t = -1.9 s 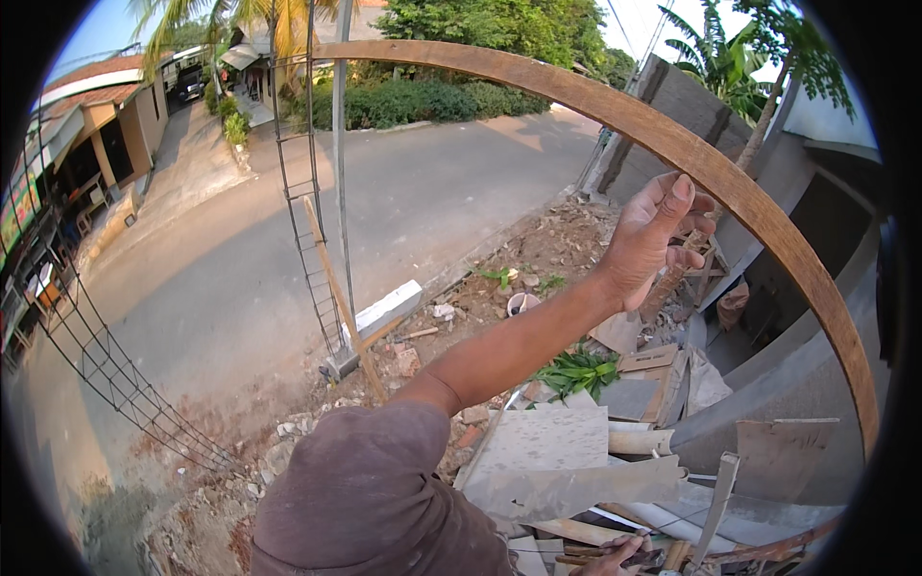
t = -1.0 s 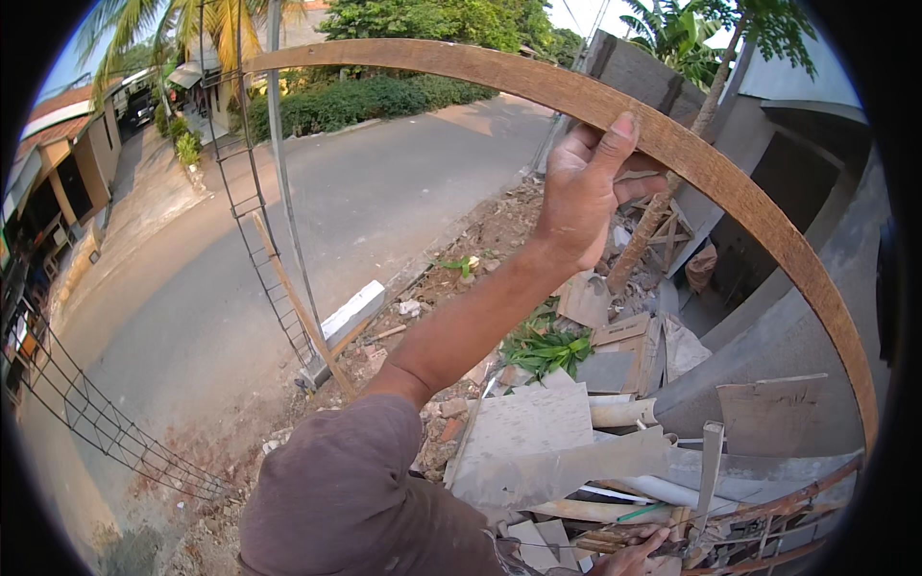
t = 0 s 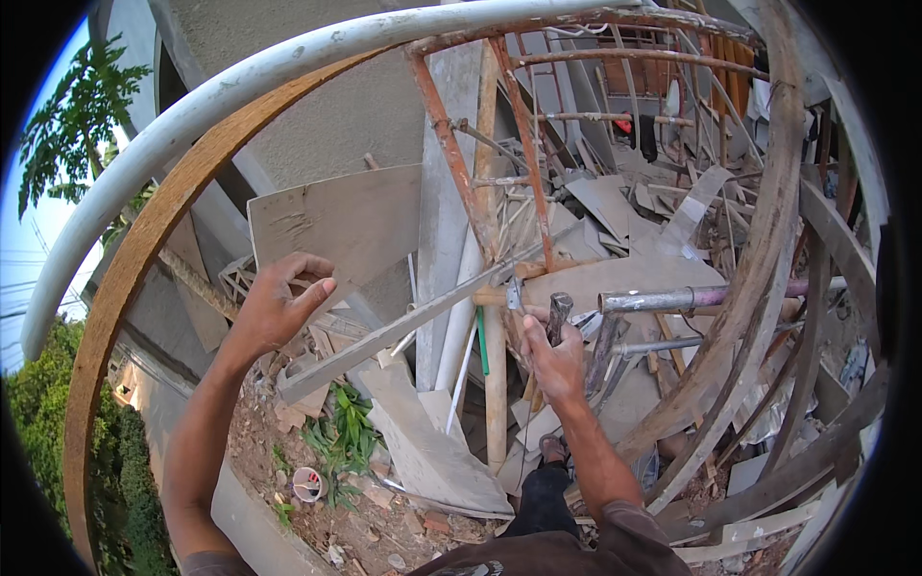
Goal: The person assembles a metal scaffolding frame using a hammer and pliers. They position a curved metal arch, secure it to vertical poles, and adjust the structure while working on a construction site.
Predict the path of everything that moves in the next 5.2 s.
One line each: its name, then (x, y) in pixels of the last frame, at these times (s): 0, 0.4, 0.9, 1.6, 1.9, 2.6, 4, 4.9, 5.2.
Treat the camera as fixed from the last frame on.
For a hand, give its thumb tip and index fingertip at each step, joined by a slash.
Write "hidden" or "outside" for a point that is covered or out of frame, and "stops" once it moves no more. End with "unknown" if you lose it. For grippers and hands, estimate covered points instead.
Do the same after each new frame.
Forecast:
wooden-handled pliers: (553, 328) (538, 246) (530, 189) (478, 101) (476, 94) (444, 84) hidden hidden hidden
thin tie wire: (530, 382) (528, 295) (500, 175) (468, 67) (458, 56) (444, 65) hidden hidden hidden
left hand: (333, 284)/(325, 275) (486, 201)/(490, 171) (473, 147)/(480, 133) (412, 26)/(418, 3) (424, 30)/(433, 8) (381, 38)/(376, 31) (438, 62)/(431, 60) (426, 54)/(426, 63) (418, 58)/(422, 63)
right hand: (526, 319)/(519, 316) (512, 240)/(509, 240) (507, 178)/(501, 173) (470, 83)/(467, 78) (468, 76)/(460, 71) (459, 49)/(455, 51) (443, 65)/(443, 63) stops

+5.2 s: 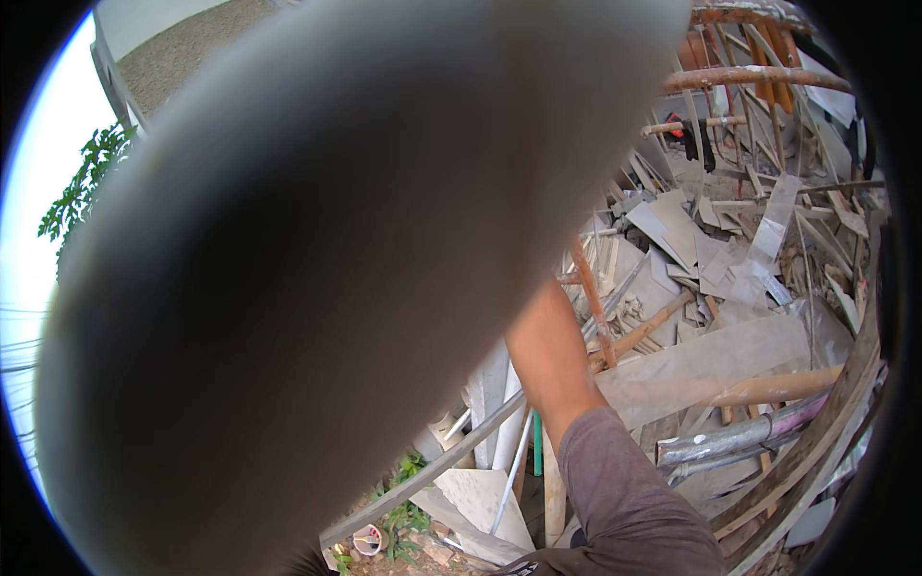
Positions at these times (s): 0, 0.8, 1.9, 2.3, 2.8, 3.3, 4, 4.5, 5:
wooden-handled pliers: hidden hidden (460, 169) (459, 152) (456, 149) hidden hidden (468, 174) (436, 130)
left hand: (405, 126)/(412, 132) (423, 124)/(419, 119) (411, 138)/(425, 139) (428, 129)/(428, 137) (431, 126)/(435, 139) (433, 125)/(461, 136) (461, 125)/(468, 134) (463, 115)/(468, 136) (460, 132)/(456, 140)
right hand: (445, 121)/(443, 129) (477, 293)/(471, 294) (466, 206)/(483, 206) (464, 186)/(483, 185) (466, 183)/(486, 175) (444, 193)/(461, 193) (460, 216)/(485, 195) (475, 237)/(501, 217) (453, 252)/(456, 232)

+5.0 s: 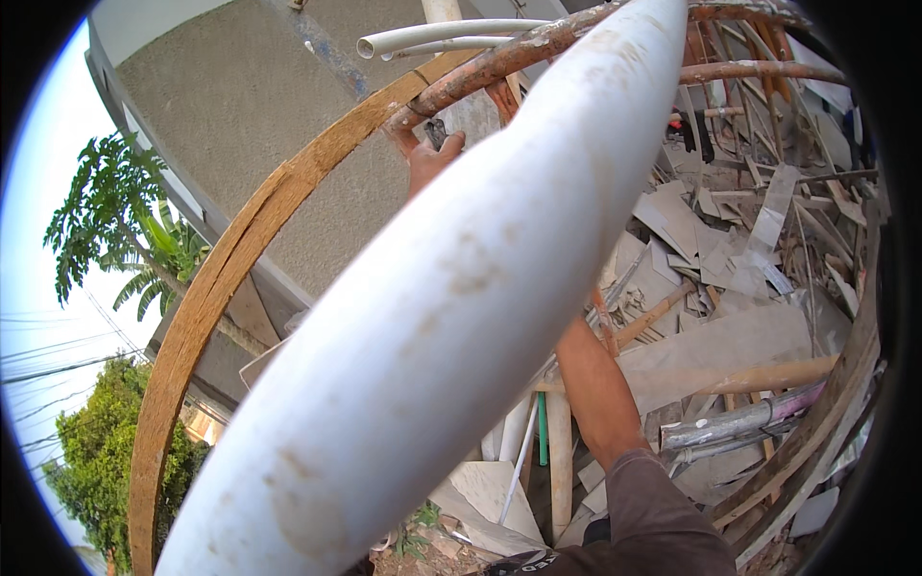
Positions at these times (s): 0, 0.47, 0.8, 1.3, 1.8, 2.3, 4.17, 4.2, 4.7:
wooden-handled pliers: (436, 135) (432, 139) (453, 173) (448, 176) (489, 160) (464, 170) (454, 189) (454, 187) (433, 192)
left hand: (459, 137)/(456, 145) (461, 139)/(459, 148) (460, 139)/(459, 151) (422, 143)/(444, 147) (448, 129)/(450, 144) (441, 146)/(436, 156) (448, 124)/(464, 135) (449, 125)/(462, 136) (454, 133)/(451, 157)
right hand: (456, 252)/(458, 233) (448, 224)/(452, 225) (465, 228)/(475, 224) (464, 235)/(464, 238) (512, 245)/(511, 233) (481, 216)/(475, 202) (468, 212)/(453, 219) (468, 213)/(452, 220) (405, 229)/(425, 216)

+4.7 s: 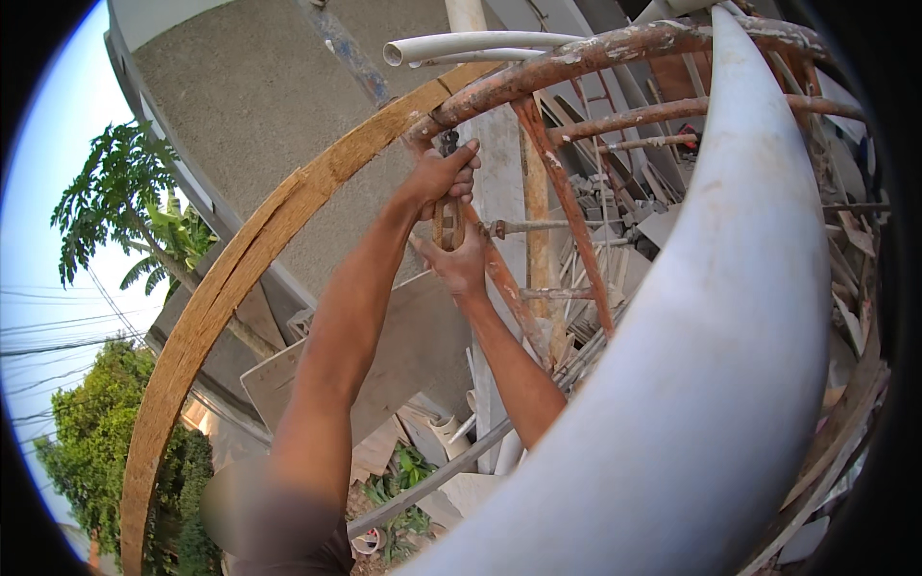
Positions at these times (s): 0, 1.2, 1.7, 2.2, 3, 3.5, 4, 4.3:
wooden-handled pliers: (449, 202) (434, 203) (456, 210) (453, 307) (487, 548) outside outside outside
left hand: (475, 142)/(470, 166) (459, 156)/(440, 167) (483, 147)/(452, 150) (370, 502)/(368, 464) outside outside outside outside
right hand: (418, 238)/(439, 225) (398, 227)/(403, 223) (433, 231)/(440, 237) (433, 304)/(439, 301) (467, 531)/(465, 536) outside outside outside

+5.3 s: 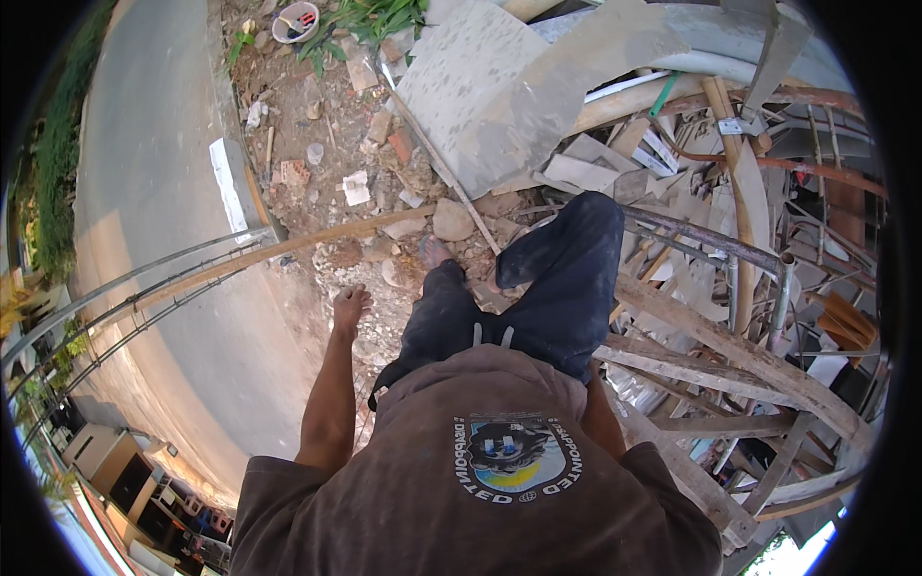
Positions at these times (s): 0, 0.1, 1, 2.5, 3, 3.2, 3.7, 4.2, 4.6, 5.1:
wooden-handled pliers: hidden hidden (527, 240) (513, 134) (360, 49) (332, 20) (344, 28) (297, 14) (240, 3) outside
thin tie wire: hidden hidden hidden (462, 122) (335, 60) (308, 31) (148, 30) (127, 31) (139, 28) (146, 6)
left hand: (362, 285)/(366, 290) (364, 293)/(367, 298) (417, 334)/(416, 335) (351, 252)/(360, 250) (322, 73)/(317, 57) (279, 44)/(289, 45) (148, 51)/(155, 47) (128, 51)/(132, 46) (126, 39)/(127, 36) (140, 14)/(139, 16)
right hand: (566, 345)/(562, 353) (561, 342)/(558, 351) (526, 217)/(523, 220) (492, 125)/(489, 126) (350, 52)/(348, 61) (321, 8)/(315, 21) (332, 17)/(332, 24) outside/(287, 7) (240, 11)/(247, 14) outside

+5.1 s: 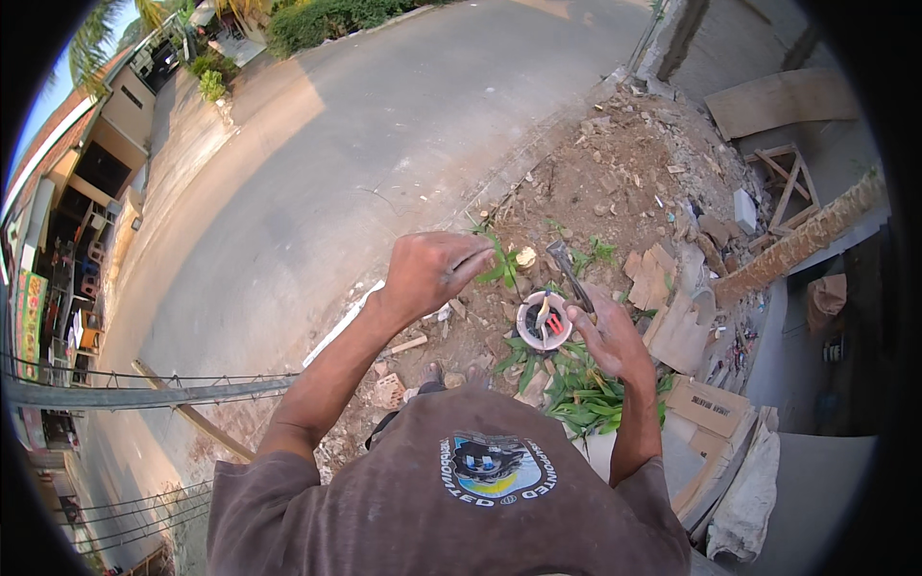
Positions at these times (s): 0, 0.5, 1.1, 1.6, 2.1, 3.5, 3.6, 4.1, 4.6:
wooden-handled pliers: (576, 288) (535, 306) (537, 325) (551, 335) (560, 347) (561, 364) (566, 372) (559, 404) (564, 403)
thin tie wire: (504, 259) (496, 261) (515, 283) (535, 293) (557, 315) (566, 330) (572, 335) (600, 343) (615, 374)
left hand: (486, 259)/(485, 248) (488, 270)/(489, 257) (503, 285)/(507, 274) (519, 293)/(524, 283) (543, 318)/(553, 309) (556, 325)/(559, 317) (561, 327)/(563, 320) (596, 350)/(592, 345) (613, 376)/(608, 370)
right hand: (570, 310)/(572, 300) (540, 329)/(545, 315) (533, 350)/(543, 333) (545, 354)/(555, 354) (547, 351)/(556, 348) (551, 374)/(564, 382) (555, 380)/(566, 388) (556, 411)/(565, 407) (553, 417)/(557, 421)

